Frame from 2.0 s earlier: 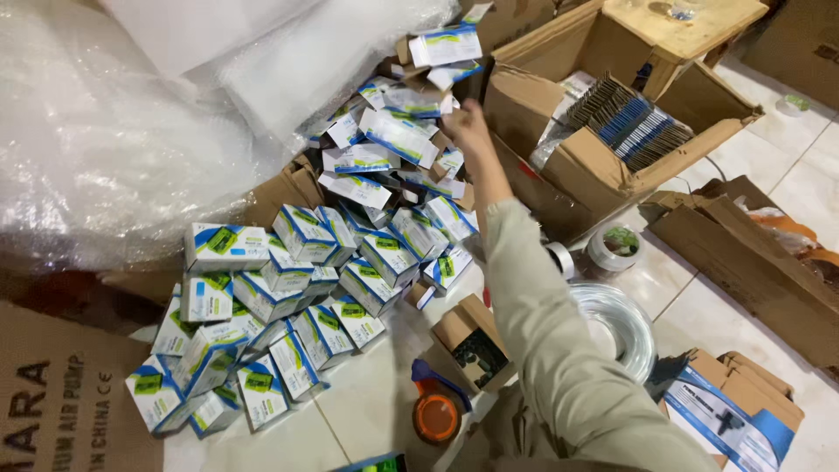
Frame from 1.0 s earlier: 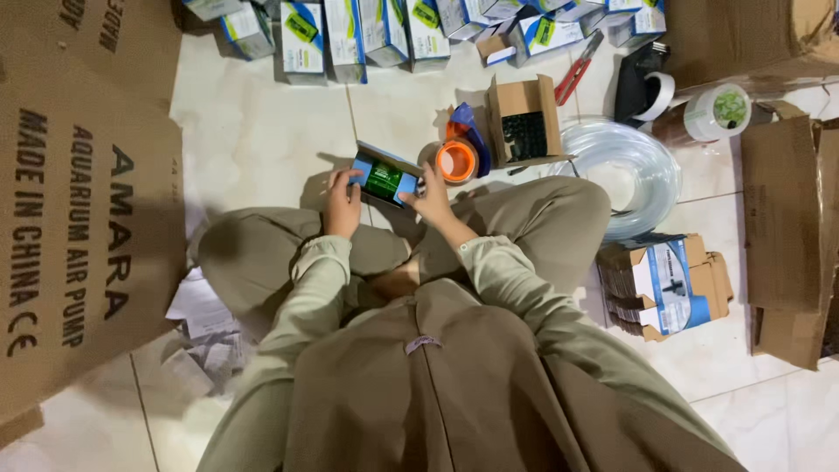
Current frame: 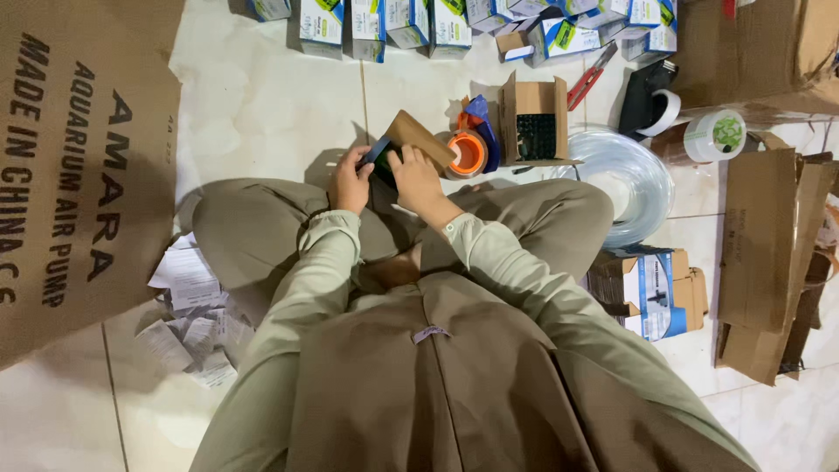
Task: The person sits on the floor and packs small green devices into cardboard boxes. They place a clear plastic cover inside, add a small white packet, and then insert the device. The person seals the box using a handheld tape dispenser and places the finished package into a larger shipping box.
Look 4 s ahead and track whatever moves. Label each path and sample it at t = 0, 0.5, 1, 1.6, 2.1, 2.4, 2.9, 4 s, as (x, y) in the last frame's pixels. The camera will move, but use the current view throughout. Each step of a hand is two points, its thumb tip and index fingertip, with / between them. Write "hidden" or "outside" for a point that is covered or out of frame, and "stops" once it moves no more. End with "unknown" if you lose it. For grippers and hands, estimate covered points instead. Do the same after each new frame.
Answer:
blue cardboard product box: (404, 151) (407, 148) (406, 156) (408, 160) (410, 164) (408, 164) (403, 160) (388, 170)
green aquarium air pump: (391, 164) (396, 156) (396, 163) (398, 165) (409, 174) (397, 170) (397, 165) hidden
left hand: (369, 164)/(367, 150) (364, 159)/(356, 151) (369, 161)/(364, 155) (370, 169)/(380, 144) (369, 170)/(377, 147) (370, 170)/(379, 146) (389, 172)/(392, 158) (374, 176)/(373, 148)
right hand: (406, 196)/(393, 153) (405, 188)/(384, 158) (405, 184)/(395, 171) (408, 186)/(399, 171) (415, 188)/(412, 165) (408, 185)/(400, 168) (403, 178)/(396, 170) (404, 193)/(388, 176)

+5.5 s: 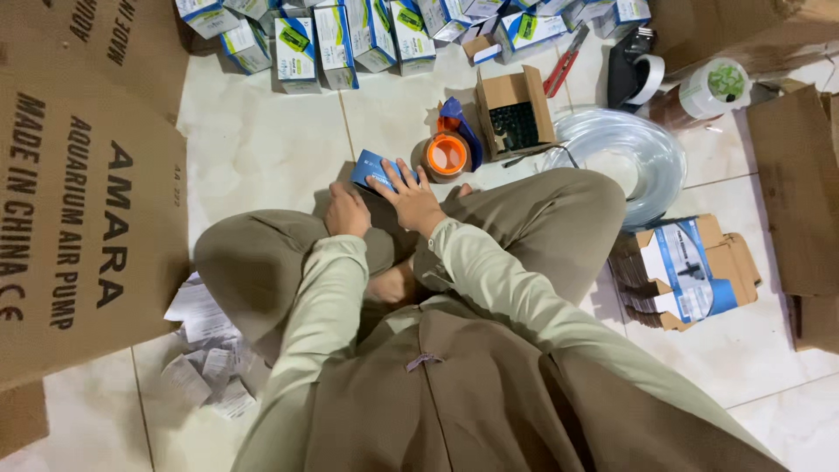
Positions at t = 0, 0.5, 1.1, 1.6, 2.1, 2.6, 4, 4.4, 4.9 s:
green aquarium air pump: hidden hidden hidden (383, 185) (382, 187) (382, 186) (375, 186) (365, 185) (361, 188)
left hand: (351, 190)/(340, 184) (400, 242)/(386, 240) (365, 186)/(352, 163) (368, 192)/(364, 159) (344, 171)/(343, 161) (348, 176)/(345, 165) (355, 195)/(358, 181) (350, 186)/(355, 168) (333, 167)/(341, 156)
right hand: (403, 209)/(372, 180) (381, 196)/(369, 166) (385, 200)/(374, 177) (416, 140)/(406, 136) (403, 204)/(416, 204) (410, 196)/(370, 169) (399, 209)/(351, 167) (392, 216)/(348, 172) (384, 217)/(349, 183)

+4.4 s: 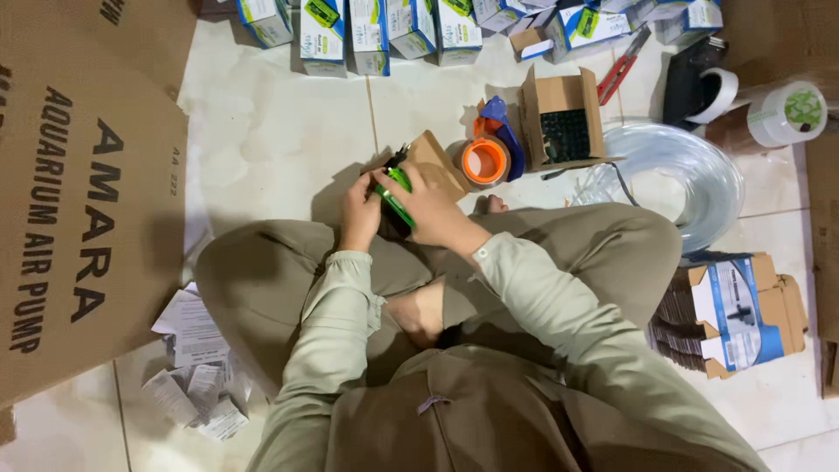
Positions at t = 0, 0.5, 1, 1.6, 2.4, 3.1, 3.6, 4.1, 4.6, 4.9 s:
blue cardboard product box: (413, 184) (412, 179) (411, 177) (409, 169) (408, 173) (410, 182) (396, 179) (405, 188) (409, 174) (404, 163)
orange and blue tape dispenser: (490, 147) (490, 147) (490, 147) (490, 147) (490, 147) (490, 147) (490, 147) (484, 150) (481, 151) (448, 180)
left hand: (378, 193)/(384, 172) (360, 169)/(369, 156) (373, 174)/(372, 163) (369, 174)/(364, 164) (375, 181)/(368, 170) (375, 185)/(381, 177) (366, 187)/(361, 161) (373, 183)/(375, 159) (400, 201)/(412, 147) (392, 192)/(411, 142)
right hand: (422, 231)/(378, 178) (413, 230)/(377, 189) (402, 226)/(380, 185) (403, 204)/(398, 180) (411, 210)/(402, 180) (415, 209)/(432, 176) (409, 210)/(390, 191) (488, 158)/(508, 115) (479, 167)/(482, 114) (450, 202)/(436, 166)

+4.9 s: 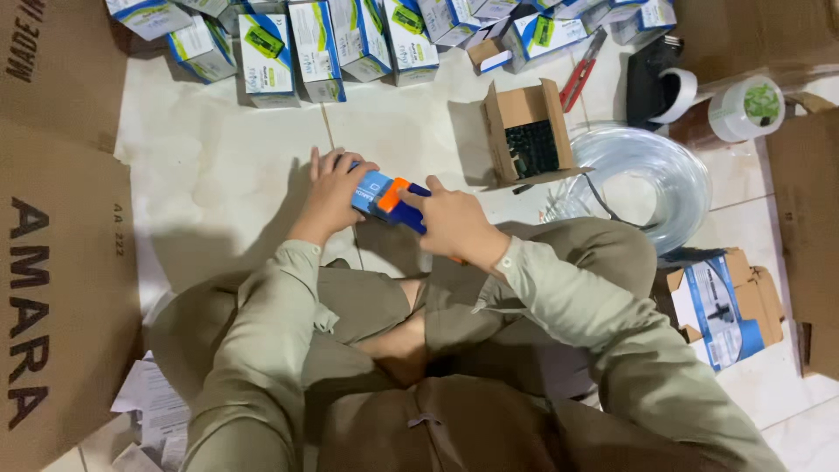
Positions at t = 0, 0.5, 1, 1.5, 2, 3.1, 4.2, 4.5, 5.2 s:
blue cardboard product box: (370, 191) (362, 190) (345, 182) (339, 192) (329, 188) (337, 197) (356, 202) (370, 208) (346, 232)
orange and blue tape dispenser: (417, 212) (404, 207) (397, 205) (404, 215) (395, 212) (418, 225) (443, 162) (449, 173) (449, 173)
left hand: (361, 222)/(374, 169) (386, 245)/(393, 180) (323, 209)/(335, 149) (325, 215)/(326, 161) (377, 241)/(380, 177) (313, 224)/(320, 170) (356, 234)/(315, 165) (359, 230)/(337, 200) (361, 293)/(289, 273)
right hand: (421, 236)/(402, 198) (424, 244)/(400, 189) (415, 237)/(388, 190) (418, 242)/(393, 198) (415, 242)/(390, 194) (433, 247)/(406, 214) (427, 166)/(429, 133) (354, 267)/(341, 226) (419, 216)/(401, 186)

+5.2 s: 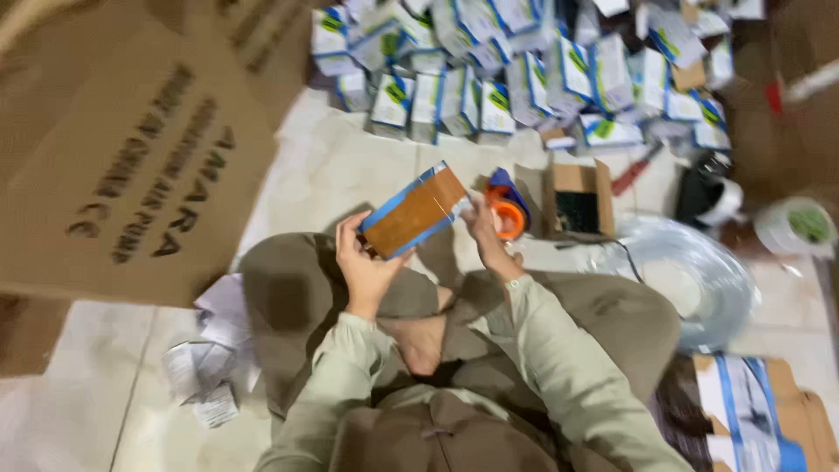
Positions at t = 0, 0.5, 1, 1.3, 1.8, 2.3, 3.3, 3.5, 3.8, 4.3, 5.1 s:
blue cardboard product box: (413, 212) outside hidden hidden hidden hidden hidden hidden hidden hidden hidden
blue cardboard product box: (758, 417) (758, 417) (758, 417) (758, 417) (758, 417) (818, 440) (476, 288) (483, 284) (489, 301) (492, 310) (489, 323)
left hand: (410, 249)/(369, 212) outside (331, 203)/(324, 169) (419, 295)/(403, 296) (417, 283)/(397, 285) (419, 286)/(400, 284) (408, 238)/(405, 237) (434, 314)/(428, 238) (447, 272)/(417, 270) (467, 303)/(473, 277) (468, 313)/(467, 275)
right hand: (469, 227)/(463, 205) (453, 234)/(443, 225) (486, 225)/(483, 213) (547, 279)/(544, 271) (668, 433)/(741, 427) outside (508, 370)/(503, 328) (493, 346)/(540, 307) (530, 295)/(584, 304) (522, 310)/(532, 290) (503, 315)/(500, 294)

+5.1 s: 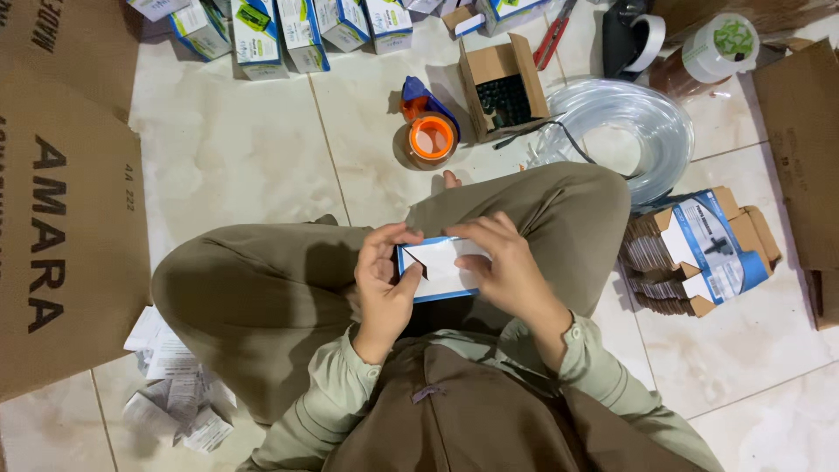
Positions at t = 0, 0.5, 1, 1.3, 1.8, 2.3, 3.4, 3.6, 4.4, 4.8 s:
blue cardboard product box: (443, 267) (444, 251) (405, 264) (439, 313) (444, 242) (360, 152) (331, 154) stops
coil of clear plastic tubing: (612, 142) (612, 142) (612, 142) (612, 142) (612, 142) (612, 142) (606, 156) (602, 154) (708, 148) (655, 157)
left hand: (419, 263)/(404, 227) (443, 258)/(363, 240) (396, 336)/(353, 273) (363, 365)/(388, 284) (422, 266)/(404, 200) (318, 157)/(308, 152) (292, 173)/(294, 168) (288, 172)/(291, 170) (301, 163)/(255, 153) (421, 223)/(387, 177)
right hand: (454, 255)/(444, 235) (465, 241)/(462, 230) (425, 332)/(463, 220) (436, 377)/(410, 343) (415, 279)/(420, 280) (408, 186)/(410, 117) (616, 207)/(644, 196) (621, 201)/(630, 200) (691, 140)/(725, 117) (487, 234)/(477, 191)

